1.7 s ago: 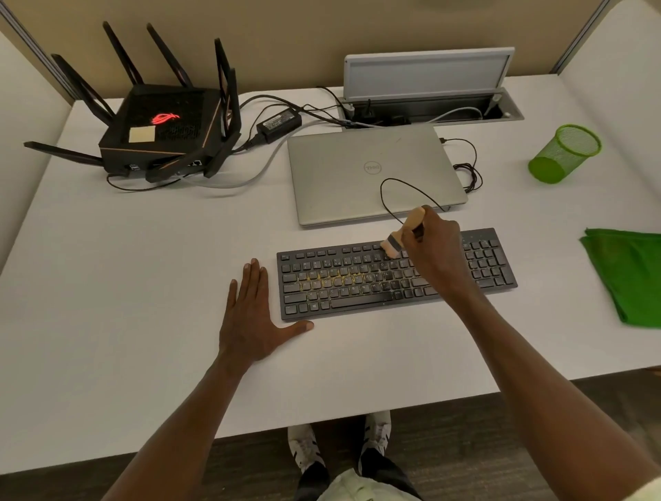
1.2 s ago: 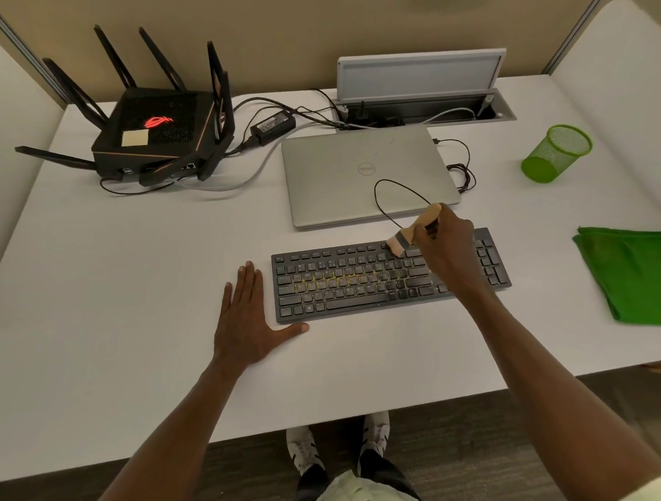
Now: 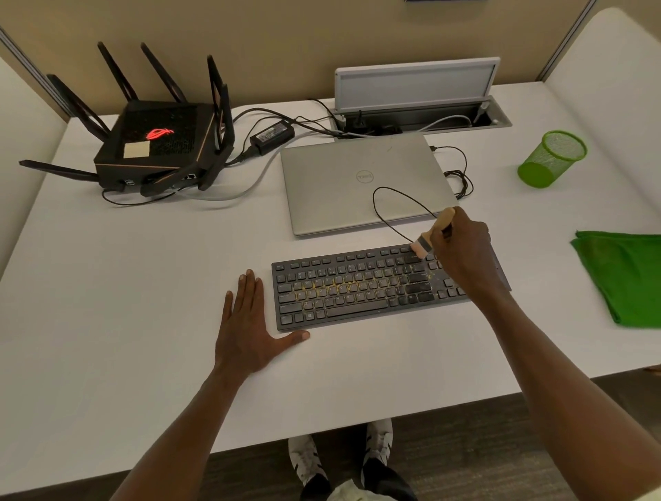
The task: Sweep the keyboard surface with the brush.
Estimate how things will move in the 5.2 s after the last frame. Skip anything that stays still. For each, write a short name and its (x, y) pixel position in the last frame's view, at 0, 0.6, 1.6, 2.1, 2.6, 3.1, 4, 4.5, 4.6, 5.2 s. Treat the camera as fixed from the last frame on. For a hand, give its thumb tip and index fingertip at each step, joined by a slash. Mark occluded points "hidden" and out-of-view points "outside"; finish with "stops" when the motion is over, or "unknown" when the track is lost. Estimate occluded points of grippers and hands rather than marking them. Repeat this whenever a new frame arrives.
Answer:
small wooden-handled paintbrush: (432, 234) (332, 242) (280, 282) (279, 277) (275, 282) (285, 284) (296, 267) (300, 282) (298, 276) (275, 289)
right hand: (441, 225)/(442, 230) (337, 236)/(339, 234) (291, 277)/(287, 281) (289, 273)/(283, 276) (283, 276)/(281, 278) (292, 276)/(291, 279) (302, 254)/(307, 267) (306, 271)/(310, 281) (305, 264)/(310, 276) (278, 284)/(281, 290)

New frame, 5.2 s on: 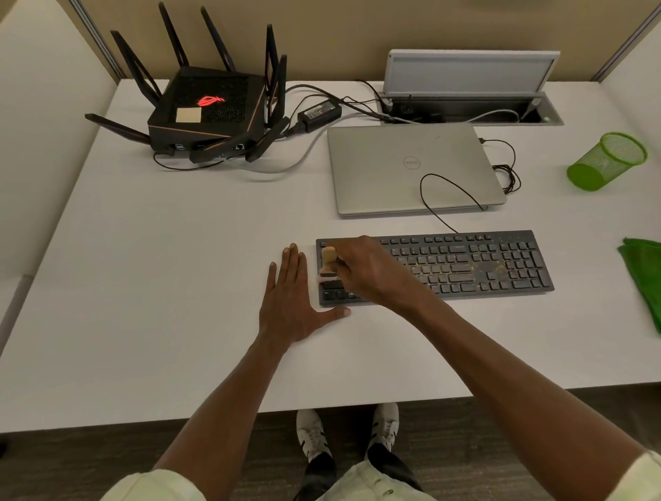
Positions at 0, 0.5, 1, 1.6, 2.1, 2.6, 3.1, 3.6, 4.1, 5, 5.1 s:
small wooden-handled paintbrush: (328, 262) (348, 262) (350, 245) (346, 263) (358, 258) (363, 242) (362, 239) (357, 248) (362, 255) (358, 248) (359, 255)
right hand: (332, 257)/(334, 264) (355, 250)/(353, 256) (358, 233)/(357, 243) (351, 259)/(347, 261) (366, 249)/(362, 250) (371, 228)/(370, 233) (367, 226)/(370, 227) (362, 234)/(366, 236) (367, 235)/(373, 239) (364, 231)/(368, 233) (363, 241)/(367, 241)

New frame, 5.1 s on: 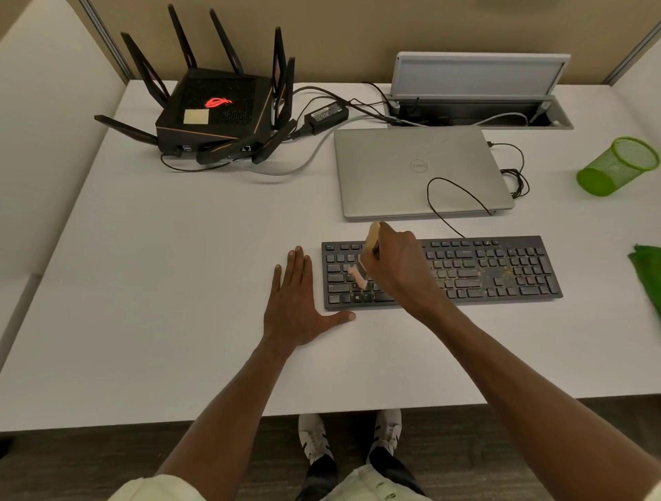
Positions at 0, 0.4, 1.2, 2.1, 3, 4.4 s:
small wooden-handled paintbrush: (365, 259) (367, 266) (356, 265) (381, 242) (375, 257) (374, 260)
right hand: (369, 245)/(373, 245) (373, 250)/(378, 254) (362, 257)/(358, 261) (388, 227)/(392, 229) (380, 240)/(385, 242) (377, 243)/(382, 245)

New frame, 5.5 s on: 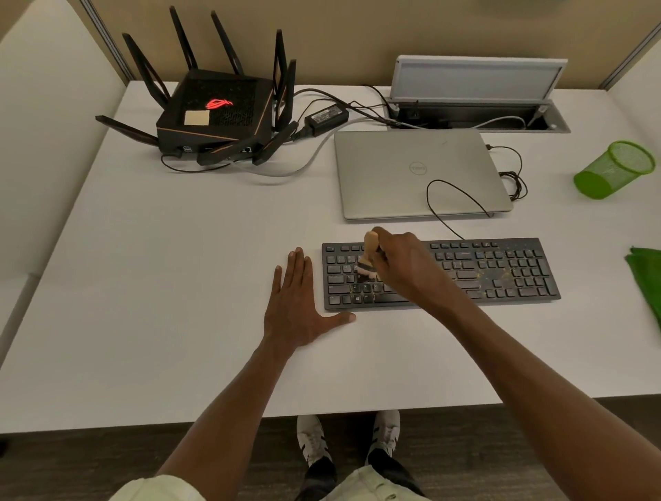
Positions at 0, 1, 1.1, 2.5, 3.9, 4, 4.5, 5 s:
small wooden-handled paintbrush: (368, 257) (378, 264) (368, 267) (388, 257) (380, 254) (381, 258) (370, 254) (376, 260)
right hand: (371, 244)/(373, 246) (384, 253)/(381, 257) (374, 259)/(372, 262) (391, 250)/(392, 242) (382, 240)/(385, 236) (384, 243)/(384, 240) (375, 246)/(370, 245) (384, 252)/(378, 255)

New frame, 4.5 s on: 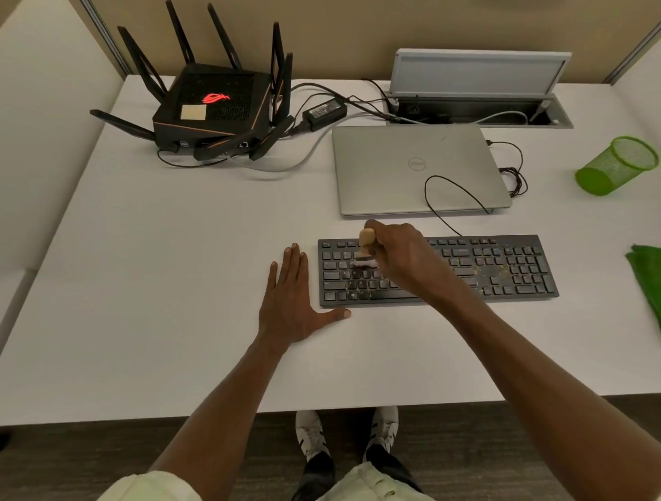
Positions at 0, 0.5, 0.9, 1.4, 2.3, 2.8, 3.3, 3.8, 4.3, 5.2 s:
small wooden-handled paintbrush: (365, 250) (370, 256) (385, 253) (376, 268) (391, 264) (387, 260) (405, 242) (395, 246) (399, 255) (386, 250)
right hand: (370, 242)/(364, 241) (378, 249)/(372, 251) (391, 246)/(388, 246) (384, 268)/(377, 267) (398, 260)/(392, 257) (395, 253)/(390, 251) (415, 231)/(414, 233) (398, 239)/(402, 238) (402, 245)/(406, 242) (390, 233)/(391, 238)

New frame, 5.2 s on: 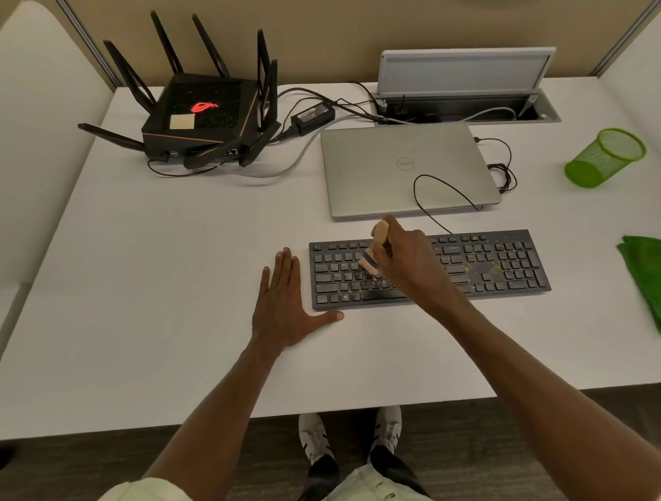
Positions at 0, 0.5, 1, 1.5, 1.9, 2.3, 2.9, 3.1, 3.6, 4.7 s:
small wooden-handled paintbrush: (375, 251) (381, 256) (380, 261) (381, 262) (376, 260) (378, 269) (402, 253) (402, 240) (398, 248) (398, 259)
right hand: (377, 234)/(379, 238) (383, 241)/(386, 246) (382, 254)/(380, 256) (382, 253)/(383, 258) (381, 256)/(377, 260) (384, 265)/(377, 267) (409, 244)/(406, 245) (408, 227)/(412, 225) (402, 238)/(406, 237) (401, 245)/(406, 247)

